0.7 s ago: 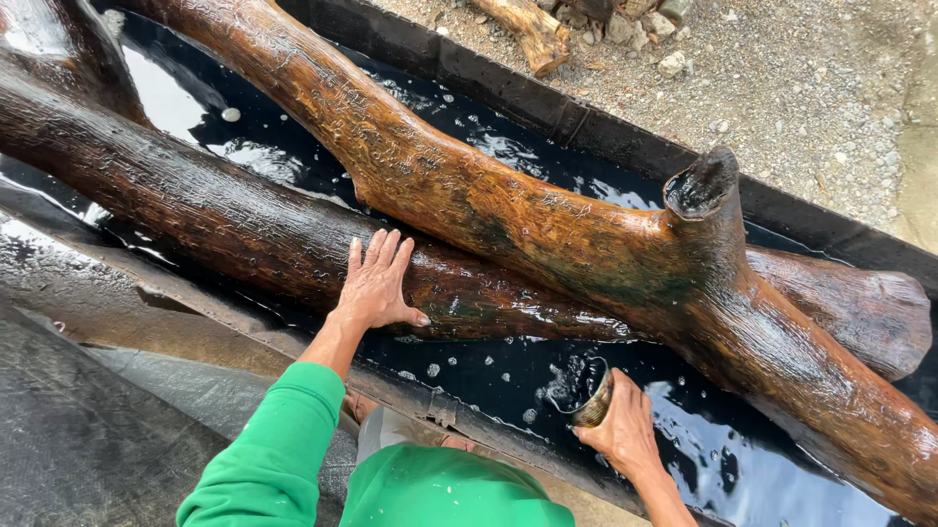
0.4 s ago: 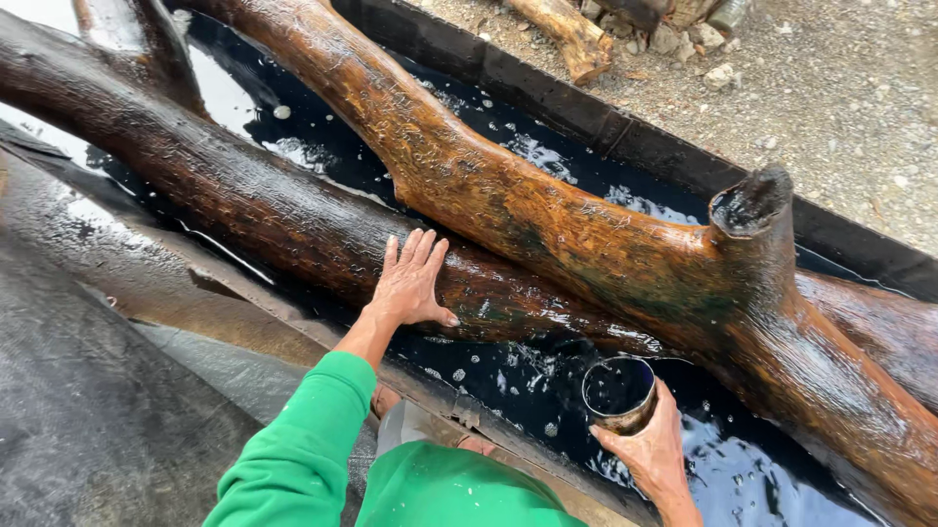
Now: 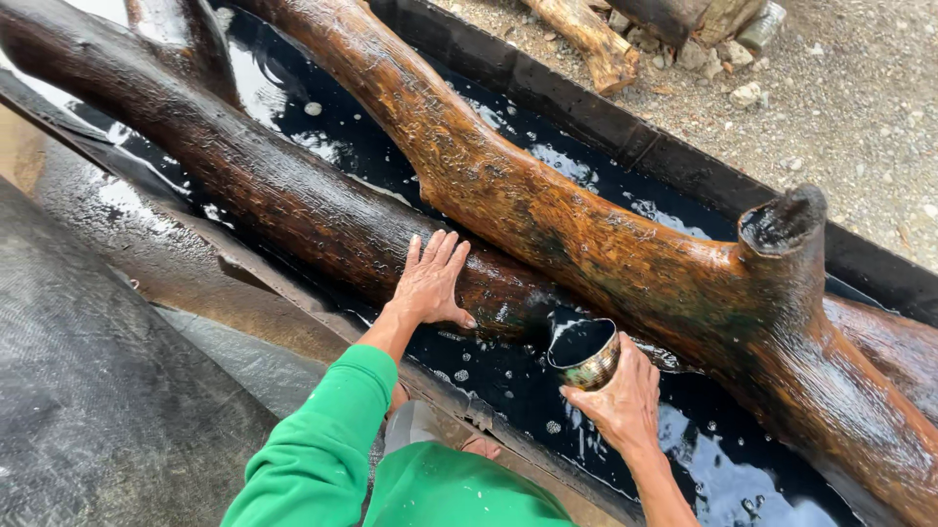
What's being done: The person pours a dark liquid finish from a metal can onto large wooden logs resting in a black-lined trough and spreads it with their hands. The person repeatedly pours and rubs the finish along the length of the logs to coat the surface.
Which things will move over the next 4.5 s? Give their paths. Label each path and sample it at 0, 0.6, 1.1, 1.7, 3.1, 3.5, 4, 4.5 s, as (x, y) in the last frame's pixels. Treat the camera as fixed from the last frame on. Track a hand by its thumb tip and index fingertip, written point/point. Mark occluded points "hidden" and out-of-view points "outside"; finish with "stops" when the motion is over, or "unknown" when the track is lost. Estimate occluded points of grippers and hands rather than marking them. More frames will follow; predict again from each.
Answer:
small metal can: (586, 354) (527, 308) (501, 281) (478, 268) (591, 401) (532, 333) (532, 250) (524, 210)
left hand: (478, 331)/(468, 234) (473, 326)/(466, 232) (471, 323)/(462, 224) (401, 286)/(400, 213) (343, 264)/(358, 184) stops
right hand: (565, 395)/(622, 332) (523, 354)/(561, 277) (509, 325)/(520, 242) (483, 317)/(488, 241) (562, 432)/(623, 380) (500, 366)/(566, 314) (506, 287)/(574, 234) (508, 255)/(559, 179)

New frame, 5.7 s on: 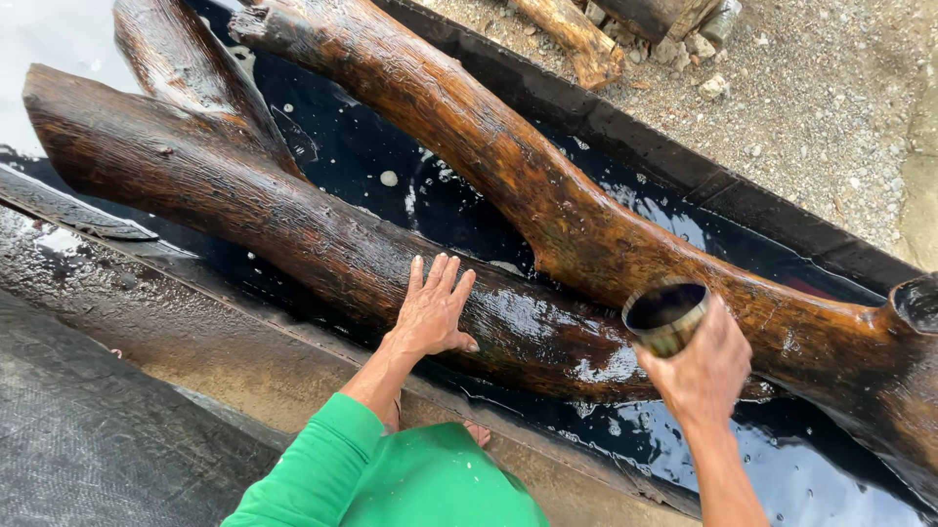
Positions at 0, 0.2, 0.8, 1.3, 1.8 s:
small metal can: (668, 319) (726, 404) (718, 447) (717, 442) (639, 382)
right hand: (642, 349)/(716, 297) (685, 418)/(774, 383) (703, 480)/(747, 417) (692, 471)/(730, 414) (630, 427)/(671, 354)

